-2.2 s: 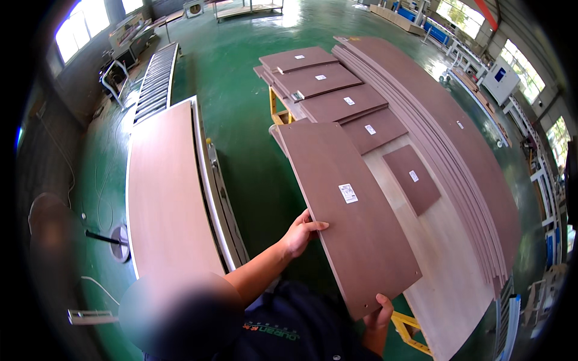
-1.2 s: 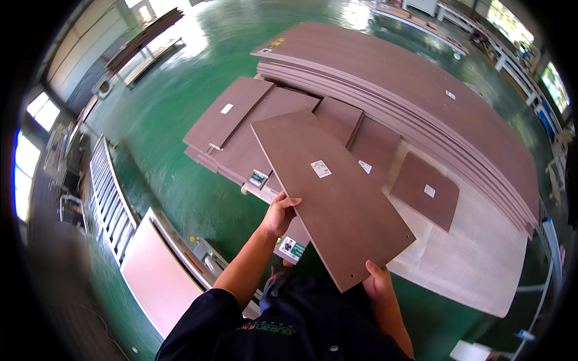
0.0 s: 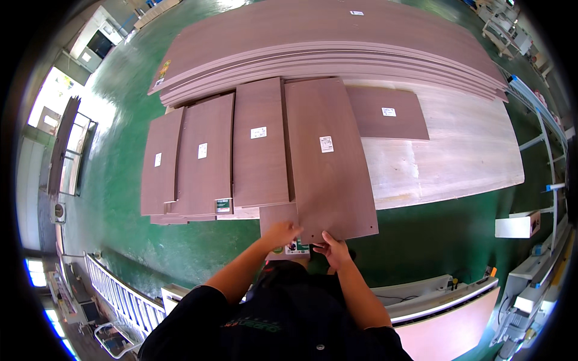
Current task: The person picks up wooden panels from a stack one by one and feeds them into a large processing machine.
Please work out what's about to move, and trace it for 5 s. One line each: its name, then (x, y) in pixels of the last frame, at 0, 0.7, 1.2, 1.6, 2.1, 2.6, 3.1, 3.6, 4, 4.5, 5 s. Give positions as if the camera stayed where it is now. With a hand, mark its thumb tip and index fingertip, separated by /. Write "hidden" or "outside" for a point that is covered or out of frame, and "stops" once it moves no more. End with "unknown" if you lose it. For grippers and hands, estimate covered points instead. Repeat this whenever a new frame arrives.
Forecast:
long brown rectangular panel: (328, 155) (320, 146) stops
medium brown rectangular panel: hidden hidden hidden hidden hidden (542, 293) (541, 295) (553, 276) (540, 225) (489, 168) (463, 155)
left hand: (301, 228)/(295, 233) (321, 241)/(314, 238) (376, 247)/(376, 239) (397, 235)/(394, 237) (455, 223)/(452, 223) (466, 243)/(461, 243) (483, 255)/(478, 254) (485, 244)/(479, 244) (460, 246)/(454, 247) (435, 243)/(430, 244) (432, 150)/(418, 143)
right hand: (326, 234)/(325, 229) (336, 253)/(335, 255) (419, 302)/(418, 302) (442, 307)/(441, 306) (502, 299)/(500, 298) (524, 304)/(522, 302) (521, 314)/(520, 316) (523, 311)/(521, 309) (534, 273)/(533, 264) (519, 200)/(511, 189) (491, 199)/(484, 191)

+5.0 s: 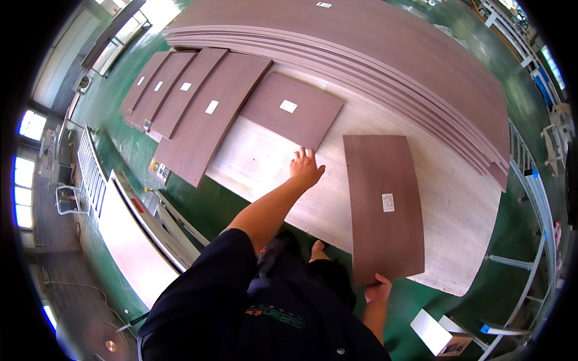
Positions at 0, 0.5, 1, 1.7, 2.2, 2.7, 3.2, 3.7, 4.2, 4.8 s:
small brown rectangular panel: (291, 108) (286, 111) (291, 144) (311, 161) (361, 198) (310, 148) (292, 124) (283, 123) hidden hidden
medium brown rectangular panel: (386, 204) (370, 209) (370, 211) (370, 211) (360, 202) (321, 157) (297, 133) (290, 129) hidden hidden
left hand: (323, 168)/(311, 152) (301, 167)/(308, 150) (262, 171)/(256, 151) (283, 172)/(275, 170) (336, 217)/(322, 193) (283, 160)/(277, 144) (260, 137)/(255, 124) (288, 182)/(294, 162) (322, 256)/(326, 253) (356, 290)/(355, 284)
right hand: (378, 276)/(381, 261) (344, 269)/(340, 262) (332, 213)/(347, 210) (330, 197)/(349, 196) (380, 226)/(395, 225) (323, 181)/(344, 182) (300, 146)/(321, 146) (323, 259)/(330, 259) (323, 359)/(322, 355) outside

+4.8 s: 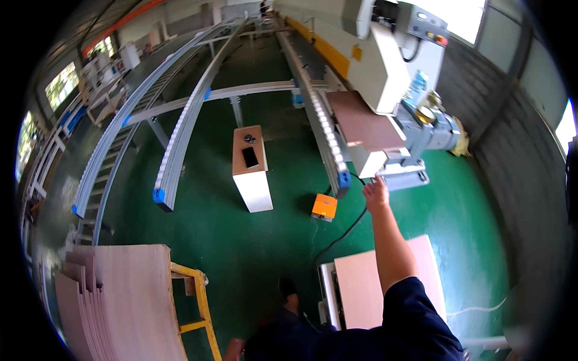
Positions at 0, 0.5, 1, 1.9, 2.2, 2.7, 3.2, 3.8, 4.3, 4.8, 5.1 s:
brown panel with small corner notch: (364, 120) (360, 113) (376, 132) outside outside hidden hidden hidden hidden hidden hidden
left hand: (245, 342)/(244, 343) (238, 320)/(240, 321) (246, 320)/(248, 323) outside outside unknown
right hand: (378, 174)/(374, 179) (383, 149)/(381, 147) (397, 196)/(395, 183) (241, 348)/(222, 332) outside unknown

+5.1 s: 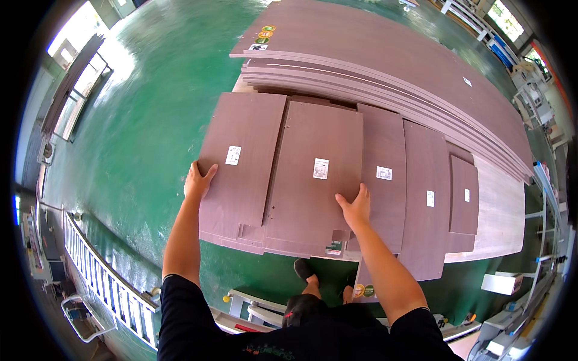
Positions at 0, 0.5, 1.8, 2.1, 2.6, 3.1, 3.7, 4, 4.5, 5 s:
brown panel with small corner notch: (318, 173) (315, 171) hidden hidden hidden hidden hidden (341, 181) stops
brown panel with small corner notch: (237, 158) (237, 157) hidden hidden hidden hidden hidden (269, 184) stops
wide square brown panel: hidden hidden (515, 338) (515, 338) (515, 338) (517, 337) (527, 322) (530, 296) (518, 285) (492, 309)
left hand: (214, 167)/(194, 163) (205, 168)/(190, 160) (421, 287)/(418, 284) (465, 279)/(463, 278) (470, 281)/(468, 280) (480, 287)/(478, 287) (479, 287)/(477, 289) (503, 287)/(498, 288) (492, 307)/(488, 294) (445, 334)/(437, 322)
right hand: (339, 197)/(363, 184) (332, 201)/(356, 185) (445, 331)/(443, 330) (473, 339)/(472, 337) (496, 345)/(492, 342) (497, 345)/(497, 345) (502, 340)/(504, 337) (517, 316)/(517, 310) (514, 276)/(511, 264) (481, 263)/(471, 263)

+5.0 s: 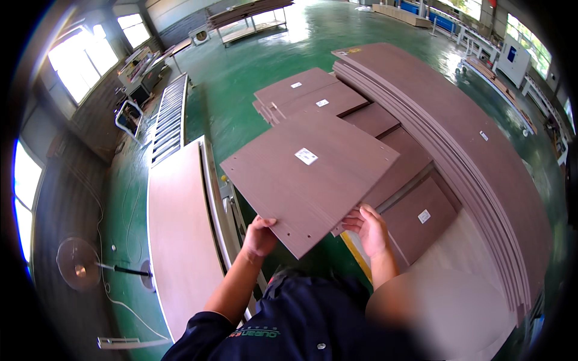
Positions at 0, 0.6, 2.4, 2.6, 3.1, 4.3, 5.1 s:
wide square brown panel: (309, 171) (294, 74) hidden hidden hidden hidden (434, 359)
left hand: (273, 222)/(282, 207) (276, 120)/(281, 115) (346, 282)/(346, 279) (351, 289)/(346, 288) outside outside outside
right hand: (367, 213)/(358, 208) (389, 256)/(384, 254) outside/(302, 360) outside outside unknown

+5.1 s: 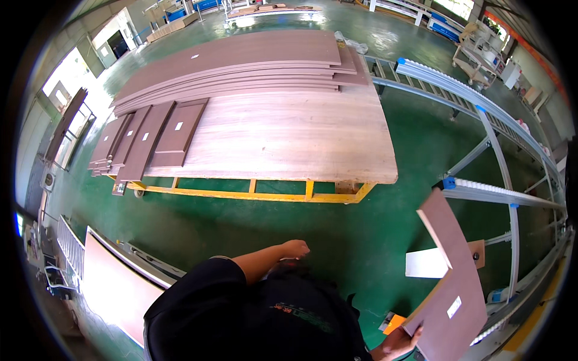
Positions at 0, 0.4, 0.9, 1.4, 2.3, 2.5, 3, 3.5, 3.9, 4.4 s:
L-shaped brown panel: (452, 305) (391, 246) (304, 164) (241, 119) (207, 196) (205, 200) (211, 261) hidden outside outside
left hand: (309, 253)/(308, 254) (277, 183)/(306, 197) (200, 203)/(208, 202) (168, 198)/(174, 200) (200, 183)/(208, 184) (203, 177)/(211, 180) (230, 166)/(240, 154) (324, 247)/(340, 239) (341, 252)/(359, 244) (319, 249)/(357, 225)
right hand: (422, 329)/(426, 319) (385, 301)/(401, 287) (279, 233)/(293, 216) (233, 184)/(245, 173) (219, 241)/(237, 233) (222, 243)/(242, 236) (257, 293)/(282, 286) outside/(332, 356) outside/(332, 359) (296, 345)/(325, 340)

